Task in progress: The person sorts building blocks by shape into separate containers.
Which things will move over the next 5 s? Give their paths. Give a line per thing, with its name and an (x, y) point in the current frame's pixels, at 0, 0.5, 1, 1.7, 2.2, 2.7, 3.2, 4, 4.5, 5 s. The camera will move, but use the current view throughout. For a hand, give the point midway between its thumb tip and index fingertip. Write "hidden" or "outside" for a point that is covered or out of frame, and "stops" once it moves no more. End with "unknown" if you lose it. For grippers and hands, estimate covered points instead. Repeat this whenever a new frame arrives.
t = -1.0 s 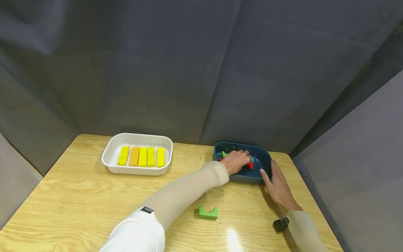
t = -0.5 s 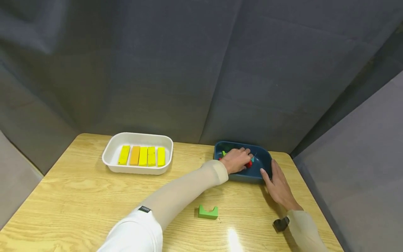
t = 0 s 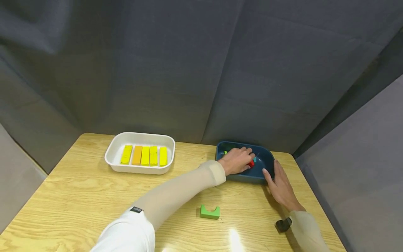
green arch block: (210, 213) (210, 213) (210, 213) (210, 213) (210, 213) (210, 213) (210, 213) (211, 212) (212, 208) (214, 200)
left hand: (256, 162) (257, 165) (249, 177) (216, 187) (210, 198) (215, 207) (215, 209) (212, 209) (213, 206) (216, 197)

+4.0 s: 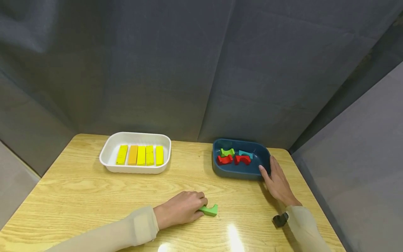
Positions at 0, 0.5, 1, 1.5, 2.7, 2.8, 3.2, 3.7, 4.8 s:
green arch block: (208, 211) (209, 207) (212, 198) (222, 181) (248, 161) (247, 162) (246, 163) (241, 164) hidden
left hand: (210, 208) (211, 204) (213, 195) (222, 178) (249, 159) (249, 160) (248, 163) (248, 164) unknown

